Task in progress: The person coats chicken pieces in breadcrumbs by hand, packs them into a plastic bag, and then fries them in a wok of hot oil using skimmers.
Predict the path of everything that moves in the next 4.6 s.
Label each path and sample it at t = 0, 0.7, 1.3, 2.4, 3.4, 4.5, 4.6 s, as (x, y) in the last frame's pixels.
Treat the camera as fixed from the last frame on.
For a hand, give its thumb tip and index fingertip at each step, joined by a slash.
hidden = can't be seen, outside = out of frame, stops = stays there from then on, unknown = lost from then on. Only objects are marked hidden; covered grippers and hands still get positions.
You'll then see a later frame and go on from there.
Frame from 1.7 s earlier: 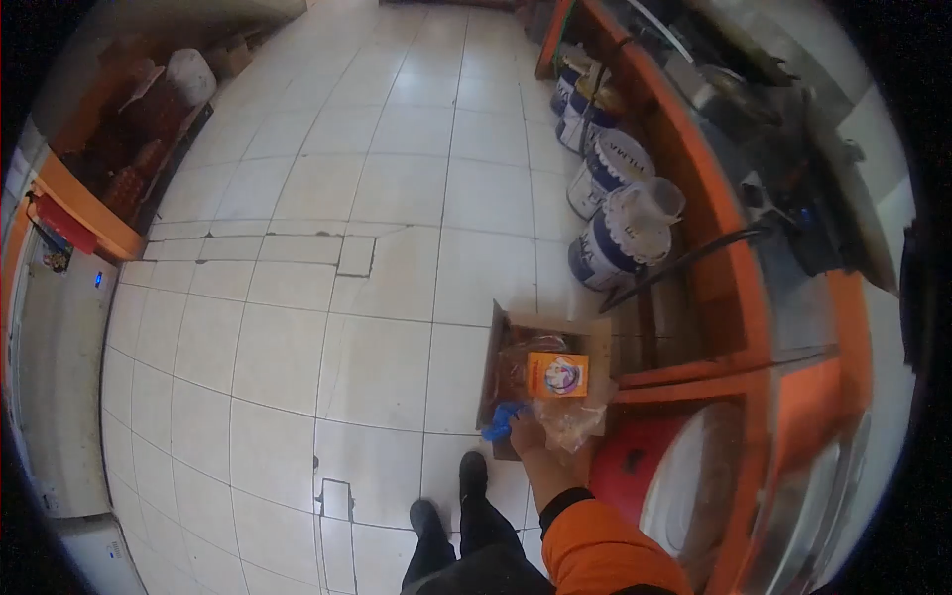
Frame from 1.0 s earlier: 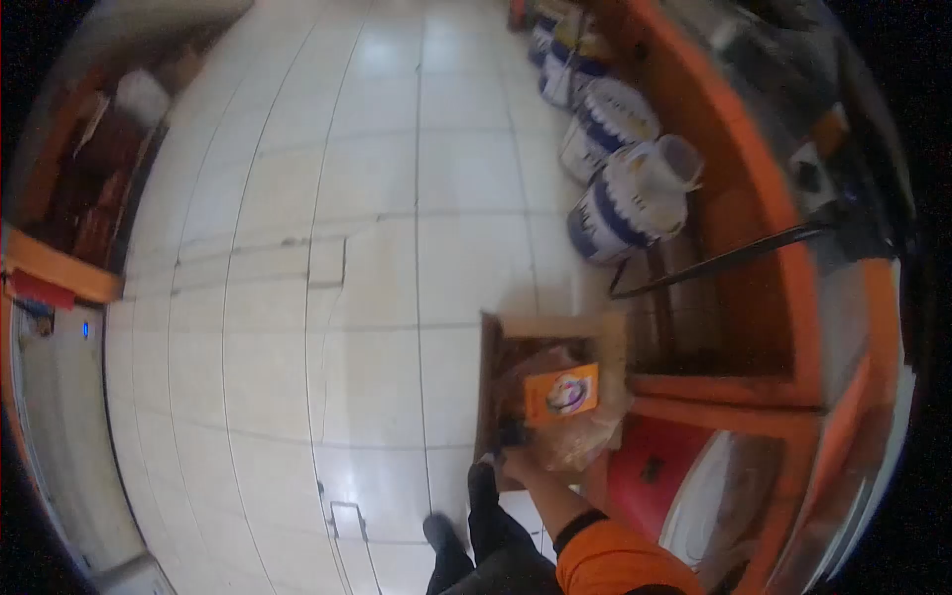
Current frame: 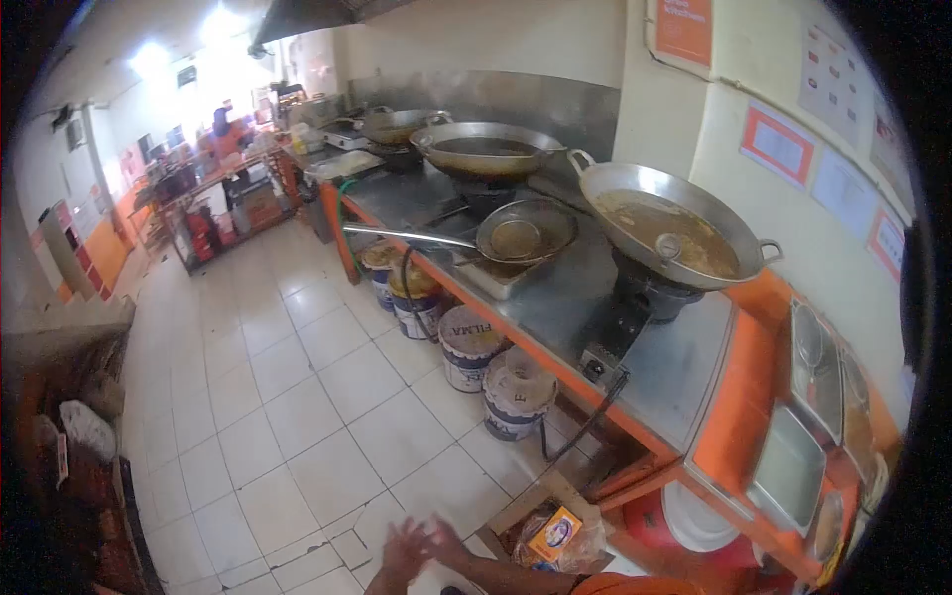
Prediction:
small mesh skimmer: (515, 239) (515, 239) (517, 232) (557, 172) (673, 259) (735, 211) (741, 227)
slotted metal spatula: hidden hidden hidden (514, 139) hidden (595, 142) (596, 143)
left hand: (419, 537)/(419, 526) (428, 360)/(427, 354) (456, 258)/(452, 260) (448, 157)/(441, 150) (595, 152)/(593, 151) (582, 141)/(579, 139) (582, 145)/(579, 142)
right hand: (421, 537)/(422, 525) (427, 406)/(428, 404) (492, 252)/(488, 257) (592, 229)/(593, 204) (699, 259)/(703, 266) (735, 225)/(741, 230) (741, 238)/(749, 242)

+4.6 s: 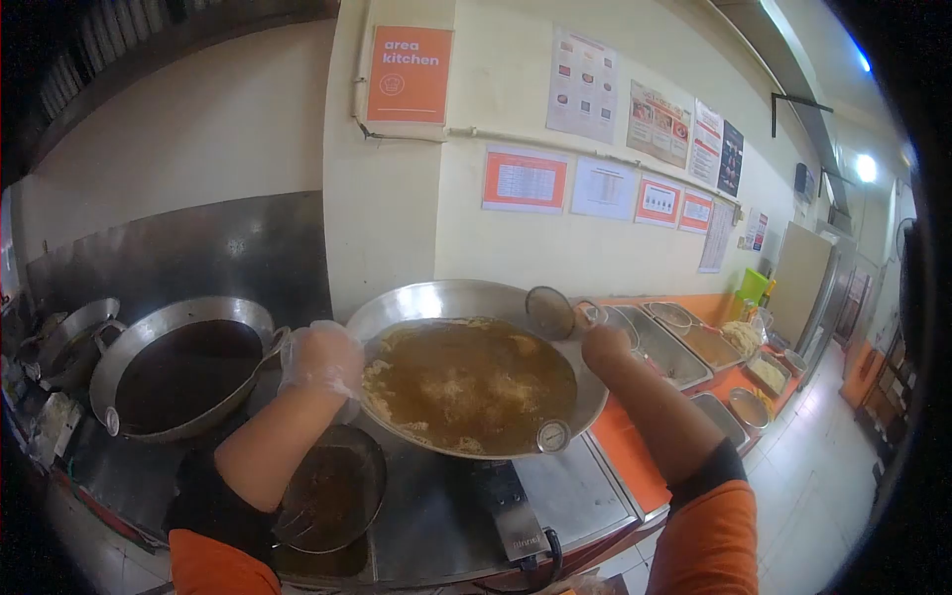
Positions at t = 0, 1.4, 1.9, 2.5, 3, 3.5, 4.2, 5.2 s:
small mesh skimmer: (550, 312) (474, 367) (474, 388) (468, 409) (509, 343) (535, 314) (275, 457) (303, 547)
slotted metal spatula: (370, 347) (419, 375) (394, 397) (390, 363) (423, 359) (349, 373) outside hidden
left hand: (347, 359)/(335, 351) (353, 372)/(334, 366) (317, 404)/(294, 400) (330, 379)/(324, 373) (361, 394)/(353, 396) (270, 451)/(252, 435) (192, 577)/(178, 568) (122, 578)/(124, 565)
right hand: (589, 344)/(593, 339) (583, 390)/(587, 384) (618, 415)/(613, 405) (551, 424)/(555, 420) (627, 380)/(616, 359) (629, 376)/(627, 386) (400, 557)/(420, 555) outside

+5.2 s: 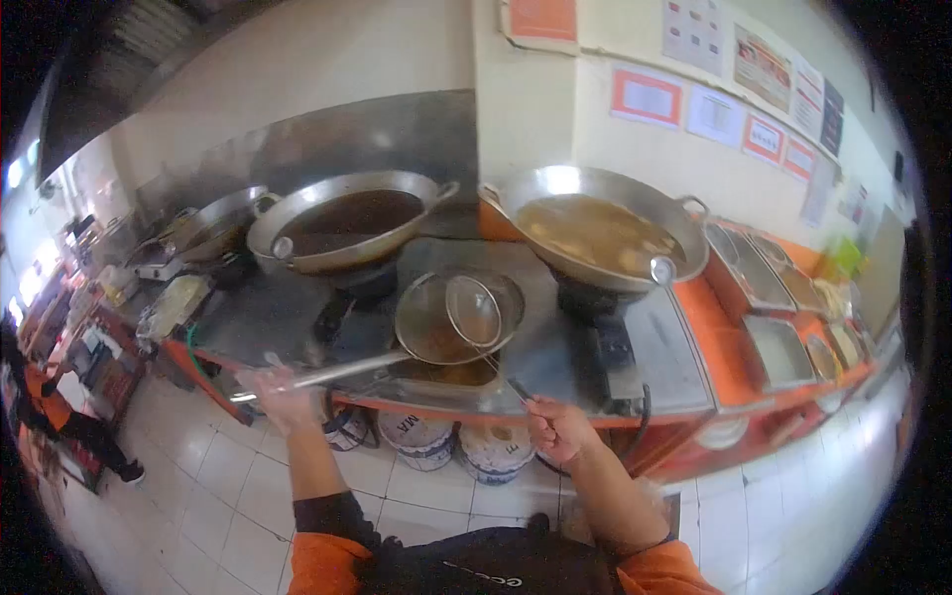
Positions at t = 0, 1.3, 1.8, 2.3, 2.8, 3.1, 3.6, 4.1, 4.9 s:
small mesh skimmer: (473, 311) (667, 507) (659, 516) (666, 510) (658, 508) (655, 512) (657, 515) (659, 515) (655, 509)
large long-handled mesh strainer: (460, 315) (664, 508) (648, 518) (664, 518) (653, 516) (642, 516) (642, 518) (658, 516) (654, 514)
left hand: (255, 377)/(260, 367) (684, 483)/(682, 481) (674, 495)/(671, 490) (698, 483)/(691, 485) (678, 482)/(667, 481) (655, 482)/(646, 480) (651, 488)/(644, 486) (683, 489)/(679, 486) (675, 503)/(675, 503)
right hand: (532, 401)/(531, 404) (666, 569)/(666, 561) (650, 570)/(651, 562) (654, 569)/(655, 561) (654, 565)/(653, 559) (652, 567)/(654, 558) (657, 568)/(658, 557) stops

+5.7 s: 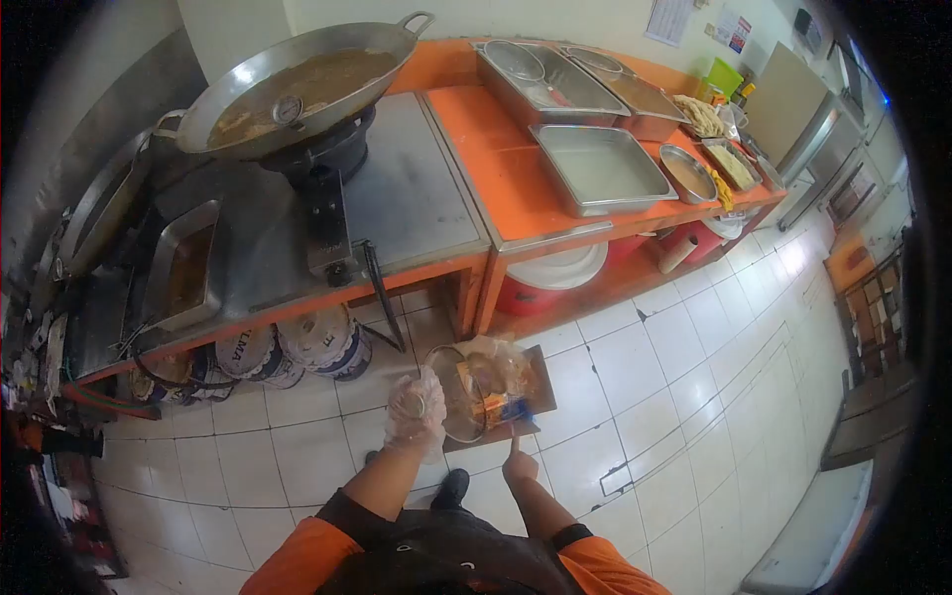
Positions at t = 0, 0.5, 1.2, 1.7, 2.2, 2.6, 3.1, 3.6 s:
small mesh skimmer: (485, 381) (483, 386) (551, 416) (488, 397) (288, 106) (214, 36) (296, 6) (108, 212)
large long-handled mesh strainer: (457, 394) (455, 399) (384, 415) (141, 296) (161, 246) (179, 233) (169, 236) (169, 236)
left hand: (409, 378)/(430, 381) (410, 382)/(419, 387) (176, 429)/(180, 426) (65, 463)/(68, 453) (117, 408)/(107, 397) (154, 413)/(147, 410) (152, 404)/(151, 402) (162, 386)/(165, 383)
right hand: (511, 459)/(516, 434) (513, 460)/(517, 438) (532, 441)/(530, 443) (466, 413)/(460, 418) (271, 343)/(271, 340) (301, 75)/(301, 57) (356, 20)/(365, 20) (167, 222)/(172, 219)

